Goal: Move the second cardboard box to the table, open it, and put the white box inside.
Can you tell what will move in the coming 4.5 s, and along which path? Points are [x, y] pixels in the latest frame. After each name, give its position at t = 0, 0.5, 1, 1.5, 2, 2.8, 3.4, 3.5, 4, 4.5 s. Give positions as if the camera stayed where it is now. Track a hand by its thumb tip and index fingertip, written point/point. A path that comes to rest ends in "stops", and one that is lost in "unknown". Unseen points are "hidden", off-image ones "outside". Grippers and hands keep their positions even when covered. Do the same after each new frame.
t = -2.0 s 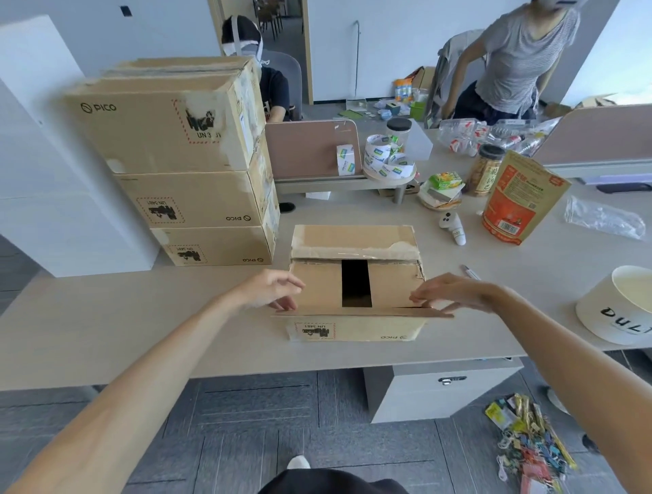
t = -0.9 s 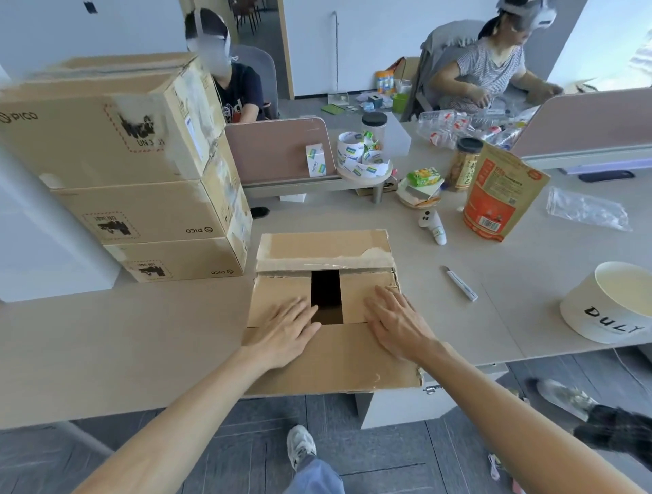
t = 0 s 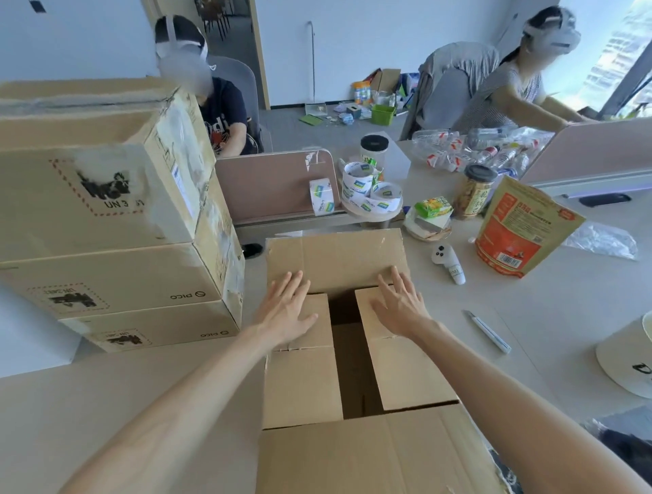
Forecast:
brown cardboard box: [354, 356] [359, 370] [362, 361] [360, 367] [356, 371] [356, 376] [367, 426] stops
left hand: [317, 311]/[306, 275] [329, 321]/[303, 278] [339, 324]/[320, 281] [288, 310]/[296, 283] [266, 373]/[269, 346] [274, 403]/[266, 369] outside/[13, 463] outside outside outside
right hand: [373, 298]/[379, 272] [364, 306]/[377, 273] [365, 329]/[368, 283] [415, 299]/[395, 260] [447, 338]/[440, 322] [429, 365]/[427, 339] [168, 439]/[160, 397] [79, 445]/[76, 404] outside outside

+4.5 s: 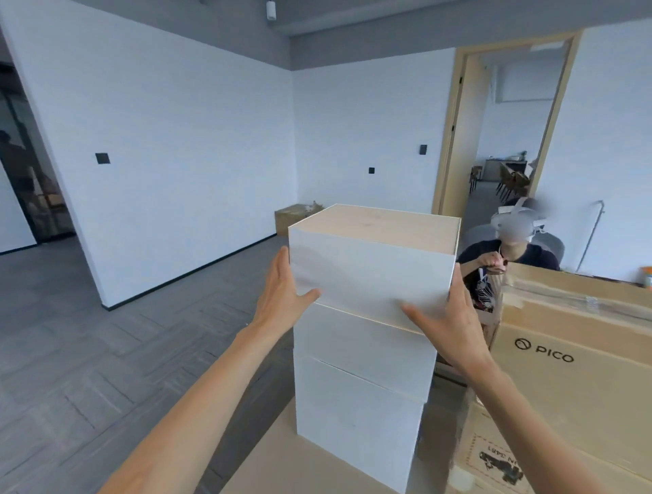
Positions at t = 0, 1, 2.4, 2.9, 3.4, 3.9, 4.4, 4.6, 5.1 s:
white box: [373, 263] [393, 219] hidden hidden hidden hidden hidden hidden hidden
left hand: [320, 288]/[283, 246] [303, 239]/[294, 209] unknown
right hand: [403, 304]/[446, 260] [396, 257]/[443, 216] unknown

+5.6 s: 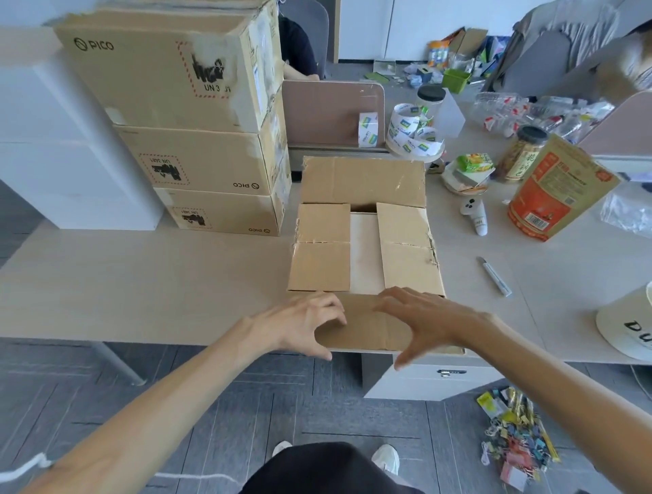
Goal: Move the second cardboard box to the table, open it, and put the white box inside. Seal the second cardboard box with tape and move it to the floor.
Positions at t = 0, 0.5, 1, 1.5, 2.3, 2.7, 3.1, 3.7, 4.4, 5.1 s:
left hand: [333, 357]/[344, 319] [327, 264]/[326, 263] [309, 231]/[308, 206] [302, 192]/[291, 181] [310, 208]/[310, 218] [340, 242]/[338, 224] [350, 235]/[339, 217] [358, 191]/[365, 179] [360, 132]/[365, 129] [365, 83]/[366, 84]
right hand: [393, 368]/[371, 308] [401, 271]/[403, 264] [406, 242]/[407, 231] [436, 184]/[429, 196] [415, 209]/[419, 226] [402, 239]/[398, 240] [405, 242]/[398, 237] [393, 198]/[402, 199] [374, 106]/[376, 105] [377, 91]/[375, 100]

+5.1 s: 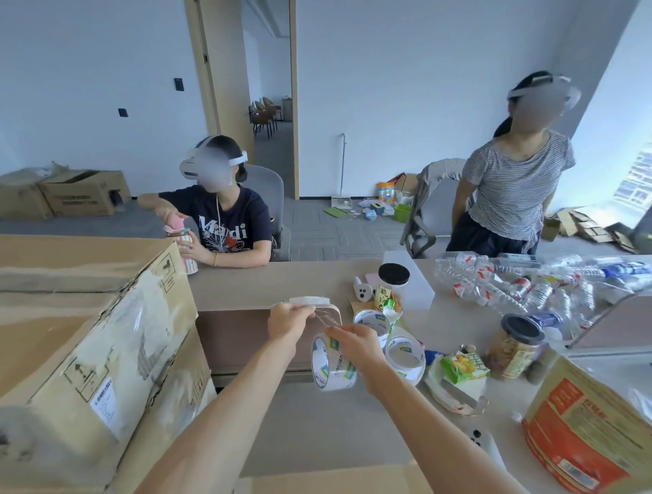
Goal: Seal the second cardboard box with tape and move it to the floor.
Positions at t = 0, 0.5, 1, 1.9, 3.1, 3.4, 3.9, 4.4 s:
roll of clear tape: [333, 362] [382, 358] [460, 456] outside outside outside outside outside
left hand: [314, 310]/[315, 313] [360, 307]/[355, 307] [422, 395]/[406, 389] outside outside outside outside outside
right hand: [329, 332]/[329, 338] [378, 336]/[380, 330] [450, 429]/[447, 404] outside outside outside outside outside

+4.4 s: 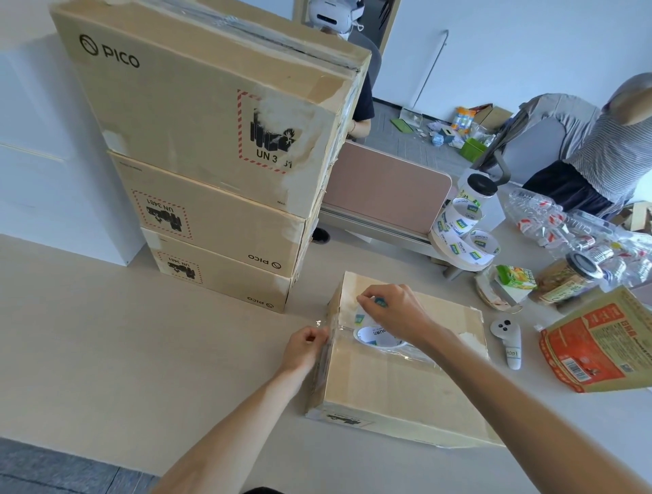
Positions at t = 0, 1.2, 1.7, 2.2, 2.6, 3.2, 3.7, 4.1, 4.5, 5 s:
roll of clear tape: [377, 328] [384, 326] [428, 330] [440, 343] [516, 366] [521, 380] [510, 381] [507, 383] [500, 383] [496, 382]
left hand: [325, 329]/[327, 342] [363, 358]/[339, 297] [371, 347]/[356, 292] [397, 344]/[383, 290] [398, 345]/[385, 293] [400, 348]/[384, 295] [397, 348]/[383, 294] [399, 350]/[381, 296] [400, 351]/[382, 296] [420, 335]/[415, 303]
right hand: [361, 297]/[361, 309] [368, 297]/[367, 297] [403, 313]/[407, 308] [432, 315]/[458, 333] [516, 336]/[517, 350] [507, 352]/[503, 360] [506, 358]/[494, 360] [502, 359]/[490, 363] stops

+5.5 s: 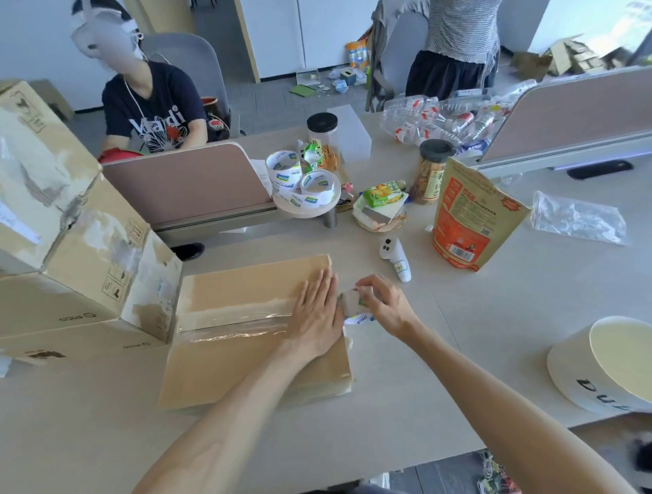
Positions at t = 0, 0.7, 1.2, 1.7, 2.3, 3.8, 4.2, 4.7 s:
roll of clear tape: [358, 307] [359, 340] [366, 346] [355, 353] [358, 353] [364, 348] stops
utility knife: [427, 340] [427, 340] [427, 340] [427, 340] [427, 340] [361, 328] [345, 341] [344, 339]
left hand: [339, 303]/[331, 274] [325, 327]/[312, 285] [326, 329]/[312, 285] [331, 326]/[312, 283] [329, 329]/[307, 279] [326, 306]/[313, 279] [323, 309]/[308, 283] [322, 309]/[309, 284]
right hand: [361, 289]/[357, 291] [355, 317]/[376, 334] [355, 322]/[378, 337] [340, 330]/[357, 345] [337, 333]/[357, 344] [360, 329]/[361, 335] [345, 343]/[338, 345] [342, 338]/[337, 342]

